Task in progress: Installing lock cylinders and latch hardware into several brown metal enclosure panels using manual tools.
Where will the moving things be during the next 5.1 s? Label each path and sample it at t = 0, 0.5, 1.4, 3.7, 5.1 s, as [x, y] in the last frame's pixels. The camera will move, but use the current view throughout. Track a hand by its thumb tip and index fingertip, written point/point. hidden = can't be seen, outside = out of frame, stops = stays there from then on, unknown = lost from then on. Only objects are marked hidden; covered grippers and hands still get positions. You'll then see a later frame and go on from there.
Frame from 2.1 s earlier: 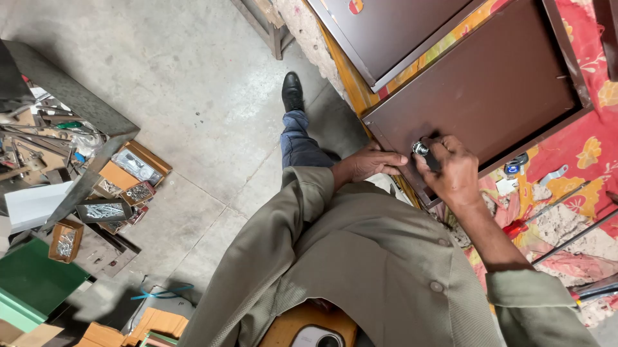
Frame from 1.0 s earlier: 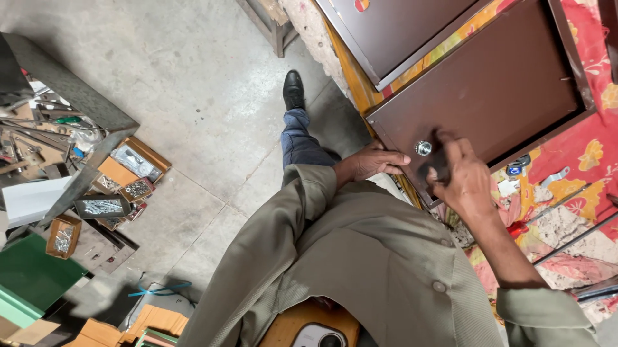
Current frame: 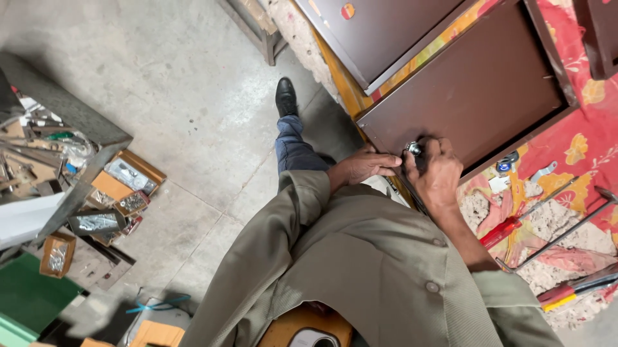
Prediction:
brown metal door panel: [465, 101] [464, 96] [479, 96] [498, 97] [505, 66]
chrome lock cylinder with hex nut: [412, 148] [406, 144] [430, 134] [430, 134] [450, 128]
long T-handle wrench: [560, 237] [560, 237] [569, 226] [529, 109] [576, 141]
left hand: [397, 160]/[404, 149] [388, 155]/[393, 144] [434, 147]/[429, 138] [393, 157]/[380, 143] [413, 160]/[447, 103]
right hand: [408, 154]/[422, 143] [402, 147]/[420, 142] [488, 245]/[521, 243] [574, 165]/[557, 121] [541, 122]/[564, 120]

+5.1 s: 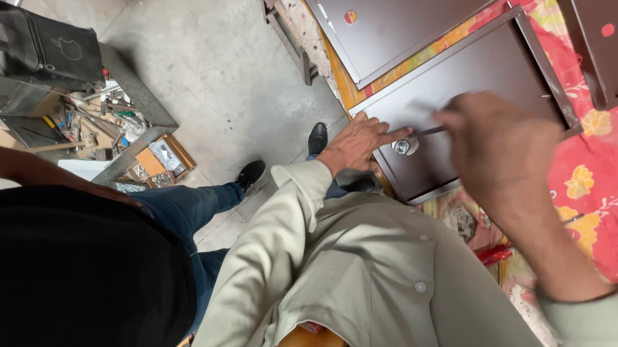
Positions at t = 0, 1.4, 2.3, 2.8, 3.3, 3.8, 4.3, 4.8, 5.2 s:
brown metal door panel: [462, 101] [462, 102] [472, 90] [462, 101] [471, 94] [465, 110] [459, 107] [469, 113] [469, 126]
long T-handle wrench: [434, 130] [486, 150] [389, 188] [484, 124] [406, 194] [429, 154] [387, 201] [428, 211] [379, 209]
left hand: [375, 178]/[409, 128] [369, 165]/[415, 123] [371, 160]/[392, 124] [366, 162]/[410, 119] [368, 158]/[392, 131] [363, 164]/[409, 115] [362, 155]/[409, 125] [388, 188]/[394, 134] [371, 177]/[387, 142]
right hand: [432, 125]/[456, 128] [549, 143]/[550, 162] [418, 174]/[430, 159] [507, 103]/[532, 119] [424, 184]/[439, 162] [435, 159]/[460, 164] [411, 198]/[424, 177] [440, 209]/[448, 187] [397, 219]/[419, 195]

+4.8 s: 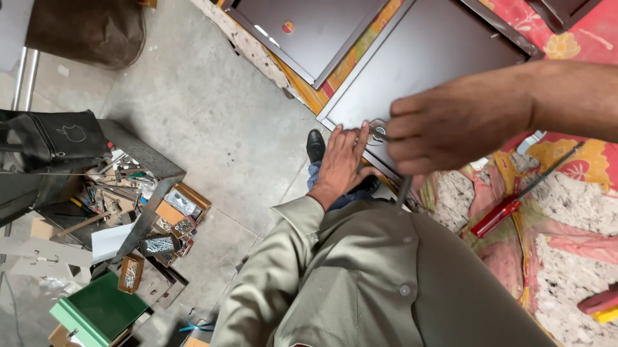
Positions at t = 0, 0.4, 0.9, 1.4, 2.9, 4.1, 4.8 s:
brown metal door panel: [427, 80] [432, 91] [432, 115] [415, 104] [415, 115] [419, 103] [410, 107]
chrome lock cylinder with hex nut: [379, 132] [380, 141] [381, 152] [381, 152] [381, 152] hidden [373, 151]
long T-handle wrench: [404, 189] [357, 203] [395, 150] [457, 208] [448, 228] [357, 189] hidden
left hand: [379, 175]/[365, 123] [361, 170]/[362, 133] [359, 180]/[386, 134] [358, 178]/[385, 114] [348, 179]/[399, 133] [351, 172]/[379, 133] [366, 151]/[393, 135]
right hand: [415, 183]/[414, 160] [377, 206]/[390, 177] [399, 182]/[414, 165] [495, 254]/[486, 268] [489, 285]/[461, 274] [377, 182]/[393, 172] [397, 172]/[408, 163]

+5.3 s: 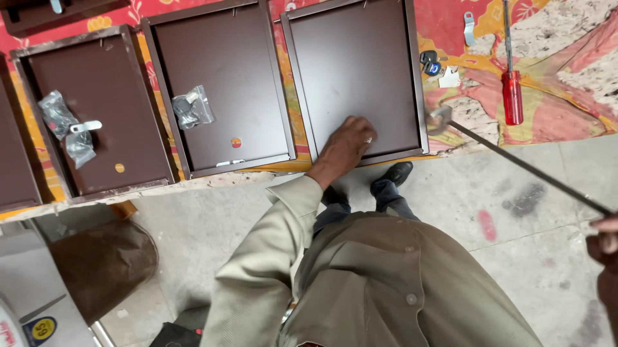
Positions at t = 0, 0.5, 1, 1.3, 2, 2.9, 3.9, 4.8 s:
brown metal door panel: [354, 82] [358, 80] [356, 69] [369, 82] [357, 66] [354, 77] [350, 76] [348, 71]
chrome lock cylinder with hex nut: [369, 139] [362, 141] [357, 135] [369, 139] [369, 125] [364, 132] [364, 129] hidden
long T-handle wrench: hidden [507, 184] [487, 185] [491, 186] [392, 121] [473, 142] [424, 142] [385, 162]
left hand: [366, 147]/[372, 136] [366, 153]/[372, 128] [363, 142]/[363, 133] [371, 144]/[373, 137] [363, 163]/[357, 104] [360, 166]/[364, 96] [352, 167]/[375, 106] [358, 158]/[349, 111]

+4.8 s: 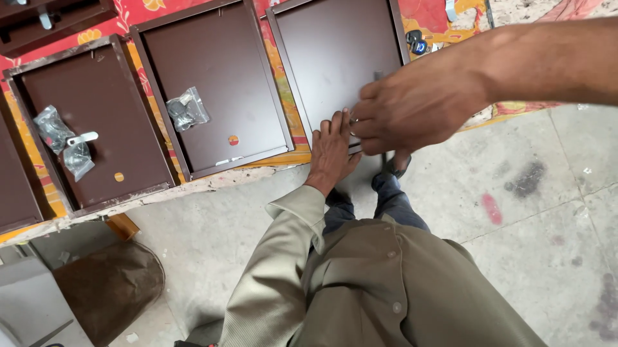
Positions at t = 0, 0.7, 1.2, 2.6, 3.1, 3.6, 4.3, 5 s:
brown metal door panel: [340, 71] [353, 67] [351, 71] [375, 75] [432, 60] [382, 43] [334, 47] [334, 47]
chrome lock cylinder with hex nut: hidden [360, 124] [357, 127] [363, 129] [363, 129] [368, 111] hidden hidden
long T-handle wrench: [383, 159] [394, 112] [368, 167] outside [525, 5] stops
silver cam latch plate: [451, 9] [451, 9] [451, 9] [451, 9] [462, 6] [476, 36] [360, 152] [356, 148]
left hand: [358, 157]/[344, 111] [370, 158]/[353, 93] [376, 152]/[354, 105] [367, 159]/[379, 145] [397, 146]/[412, 127] [362, 121]/[375, 106] [357, 98]/[354, 95] [350, 112]/[343, 113]
right hand: [397, 164]/[380, 136] [398, 109]/[427, 103] [376, 149]/[378, 127] outside [471, 12]/outside [475, 38]/[480, 50] [367, 154]/[364, 153] [359, 152]/[358, 145]

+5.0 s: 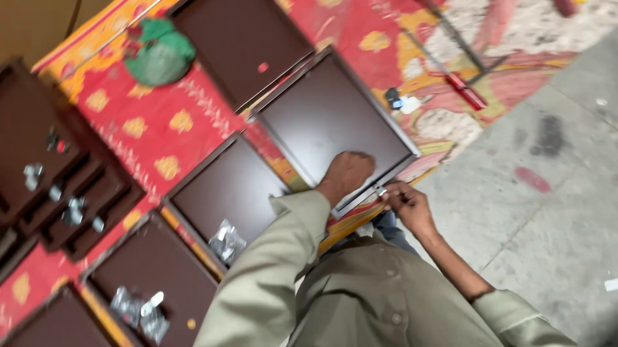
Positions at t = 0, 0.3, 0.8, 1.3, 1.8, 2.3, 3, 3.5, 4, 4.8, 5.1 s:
silver cam latch plate: [382, 194] [382, 185] [386, 187] [385, 188] [384, 180] [369, 175] stops
left hand: [366, 166]/[360, 169] [366, 172]/[369, 169] [373, 171]/[368, 172] [363, 180]/[367, 180] [370, 175]/[365, 170] [355, 168]/[355, 163] [350, 173]/[362, 169] [355, 171]/[361, 167] [349, 173]/[363, 169] [359, 169]/[359, 162] [353, 169]/[357, 166]
right hand: [388, 197]/[384, 191] [390, 190]/[389, 189] [391, 188]/[392, 186] [389, 197]/[391, 193] [389, 186]/[387, 180] [374, 178]/[374, 175] [368, 184]/[370, 170] [367, 184]/[365, 172] stops

